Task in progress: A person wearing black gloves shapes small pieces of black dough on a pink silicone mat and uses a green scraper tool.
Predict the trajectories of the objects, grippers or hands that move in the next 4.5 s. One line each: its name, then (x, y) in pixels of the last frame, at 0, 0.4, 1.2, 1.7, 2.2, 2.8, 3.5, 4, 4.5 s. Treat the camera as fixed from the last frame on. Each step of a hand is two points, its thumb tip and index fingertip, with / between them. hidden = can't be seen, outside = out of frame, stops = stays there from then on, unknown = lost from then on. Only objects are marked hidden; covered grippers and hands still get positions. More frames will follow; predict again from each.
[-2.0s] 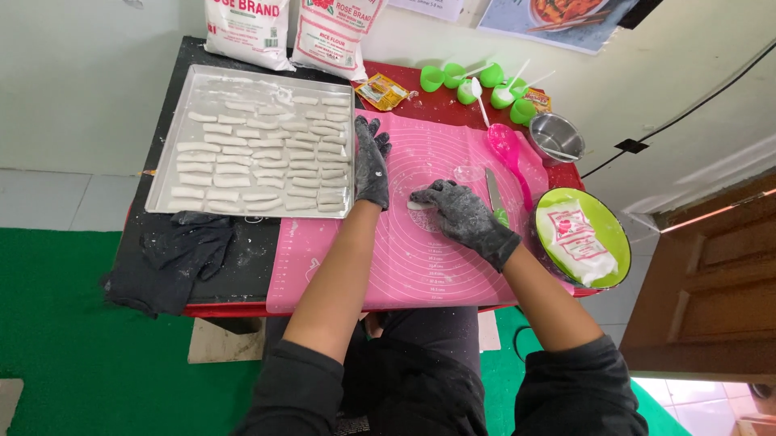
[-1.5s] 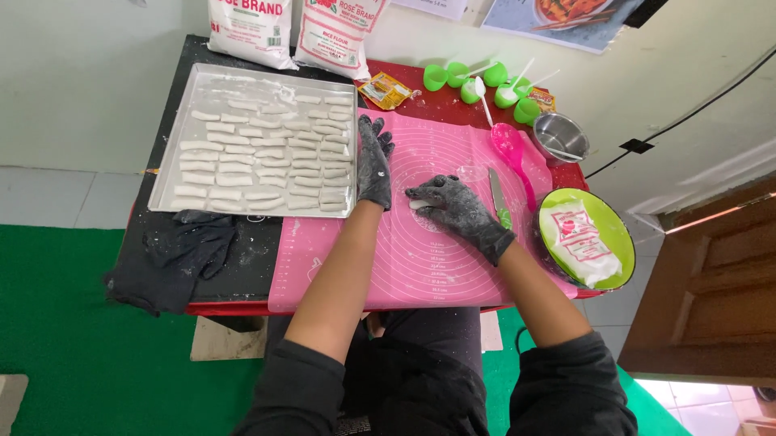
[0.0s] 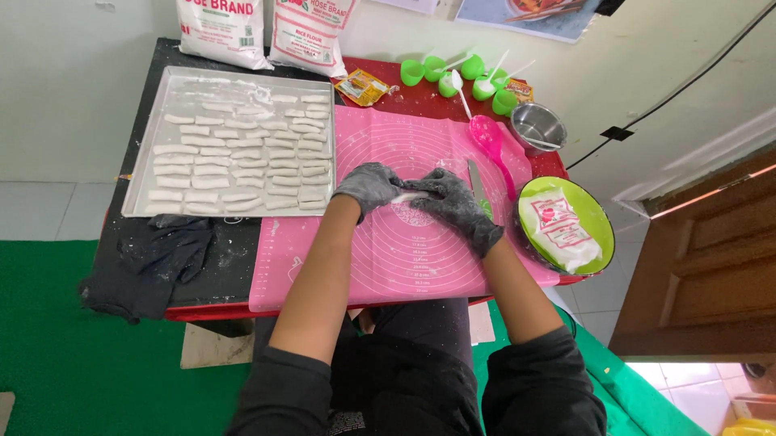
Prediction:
left hand: (413, 192)/(402, 194) (415, 196)/(405, 193) (412, 184)/(402, 188) (412, 191)/(404, 190) (400, 154)/(391, 160) (356, 124)/(355, 113) (332, 123)/(330, 106) (326, 125)/(319, 105) (324, 123)/(321, 103)
right hand: (412, 201)/(410, 184) (417, 195)/(413, 188) (420, 193)/(417, 185) (416, 193)/(414, 184) (418, 192)/(413, 187) (370, 190)/(366, 156) (378, 209)/(374, 164) (370, 188)/(371, 146) (368, 147)/(368, 119)

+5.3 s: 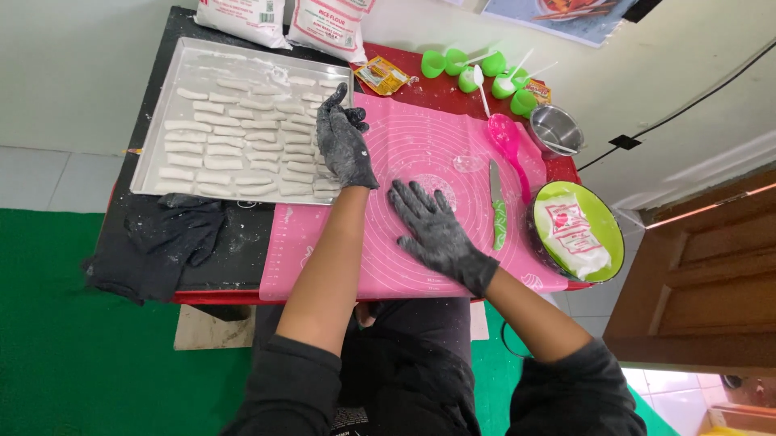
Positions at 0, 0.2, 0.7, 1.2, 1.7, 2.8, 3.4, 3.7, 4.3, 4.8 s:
left hand: (335, 107)/(340, 90) (335, 108)/(341, 89) (338, 108)/(343, 92) (339, 107)/(345, 91) (342, 107)/(347, 91) (363, 107)/(362, 92) (362, 109)/(362, 96) (393, 121)/(391, 106) (406, 125)/(401, 98) (403, 116)/(393, 87)
right hand: (394, 241)/(389, 195) (417, 235)/(406, 194) (396, 221)/(392, 172) (387, 153)/(386, 121) (381, 202)/(378, 158) (382, 156)/(380, 121) (383, 221)/(378, 175) (387, 228)/(385, 188) (391, 189)/(388, 155) (396, 161)/(392, 119)

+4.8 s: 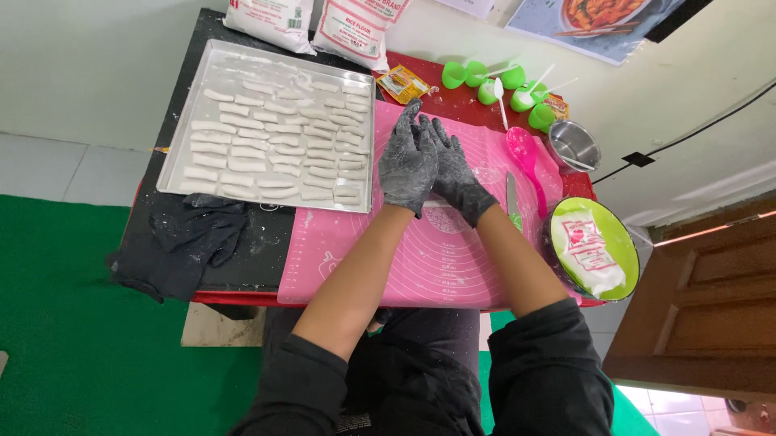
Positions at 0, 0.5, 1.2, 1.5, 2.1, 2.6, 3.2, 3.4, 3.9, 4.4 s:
left hand: (423, 127)/(415, 98) (421, 132)/(392, 108) (424, 119)/(409, 117) (419, 117)/(406, 113) (408, 116)/(394, 112) (396, 108)/(370, 96) (396, 109)/(372, 98) (407, 110)/(382, 94) (418, 121)/(399, 97) (438, 133)/(427, 124)
right hand: (411, 170)/(410, 128) (426, 156)/(425, 124) (421, 170)/(418, 140) (415, 187)/(412, 157) (414, 188)/(419, 149) (411, 154)/(409, 122) (397, 211)/(397, 178) (394, 200)/(393, 169) (424, 152)/(423, 117) (514, 194)/(522, 176)

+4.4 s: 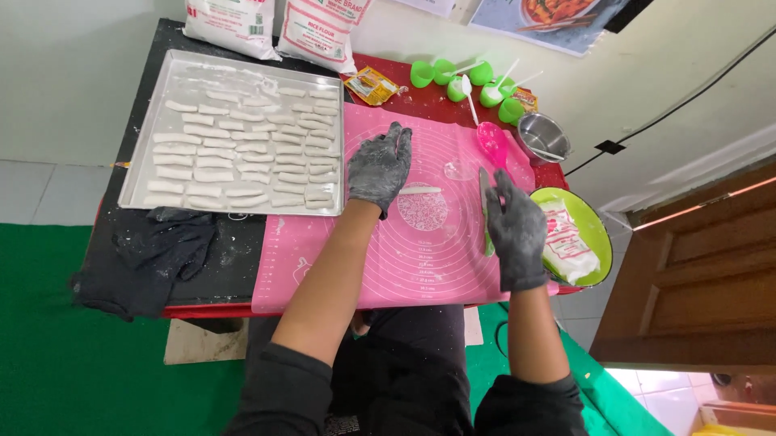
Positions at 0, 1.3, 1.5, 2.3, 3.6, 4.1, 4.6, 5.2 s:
green-handled knife: (485, 210) (449, 224) (433, 229) (429, 231) stops
left hand: (408, 135)/(397, 126) (418, 145)/(425, 169) (417, 140)/(423, 167) (424, 149)/(413, 182) (420, 156)/(412, 180) (424, 154)/(415, 182) (428, 159)/(420, 185) (427, 152)/(416, 184)
right hand: (486, 191)/(493, 172) (440, 241)/(446, 214) (428, 247)/(432, 218) (426, 251)/(429, 220) stops

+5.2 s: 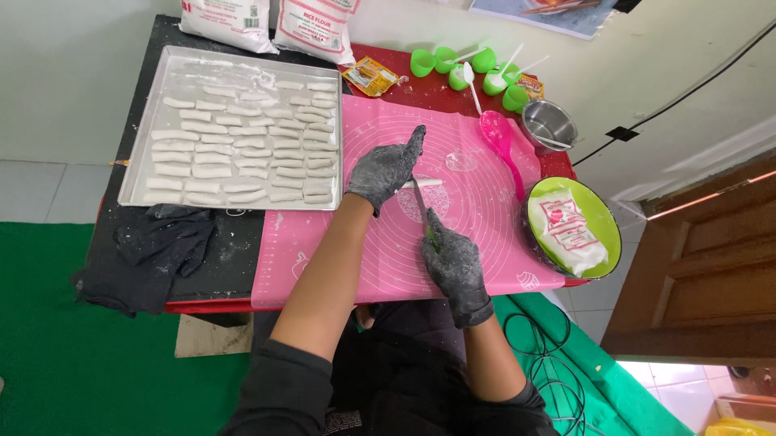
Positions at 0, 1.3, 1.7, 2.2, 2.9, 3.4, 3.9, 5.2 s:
green-handled knife: (426, 220) (485, 213) stops
left hand: (426, 141)/(417, 175) (425, 139)/(421, 134) (433, 150)/(431, 143) (436, 151)/(435, 148) (473, 189)/(463, 167) (465, 190)/(461, 182) (444, 157)/(436, 156) (450, 171)/(443, 157)
right hand: (428, 242)/(430, 214) (474, 228)/(485, 204) (476, 187)/(472, 164) (516, 130)/(479, 91) (543, 118)/(513, 77) (538, 119)/(518, 82) (514, 115)/(494, 82) (445, 111)/(443, 104)

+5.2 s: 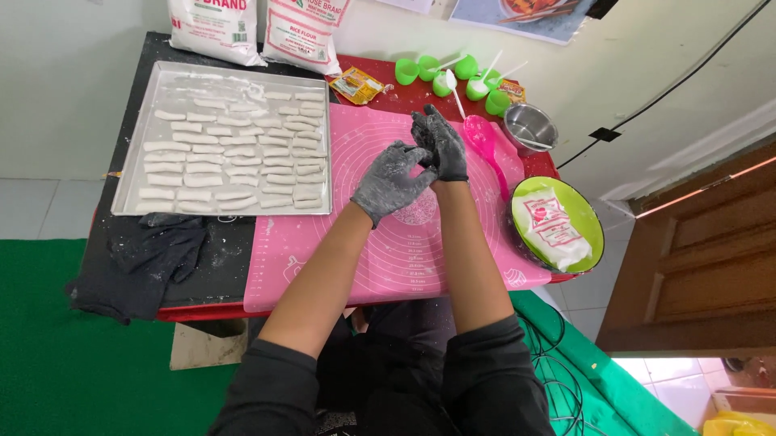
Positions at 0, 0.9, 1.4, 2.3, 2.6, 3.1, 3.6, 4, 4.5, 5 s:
left hand: (435, 173)/(429, 160) (412, 145)/(401, 147) (405, 141)/(399, 145) (366, 114)/(367, 123) (398, 125)/(393, 128) (403, 121)/(399, 125) (388, 113)/(384, 113) (411, 139)/(407, 134) (401, 129)/(402, 134) (347, 111)/(359, 113)
right hand: (429, 116)/(427, 109) (411, 136)/(404, 125) (456, 124)/(426, 108) (418, 152)/(401, 130) (416, 157)/(403, 132) (401, 173)/(394, 142) (385, 183)/(382, 149) (382, 175)/(378, 140) (379, 178)/(372, 143) (401, 185)/(375, 158)

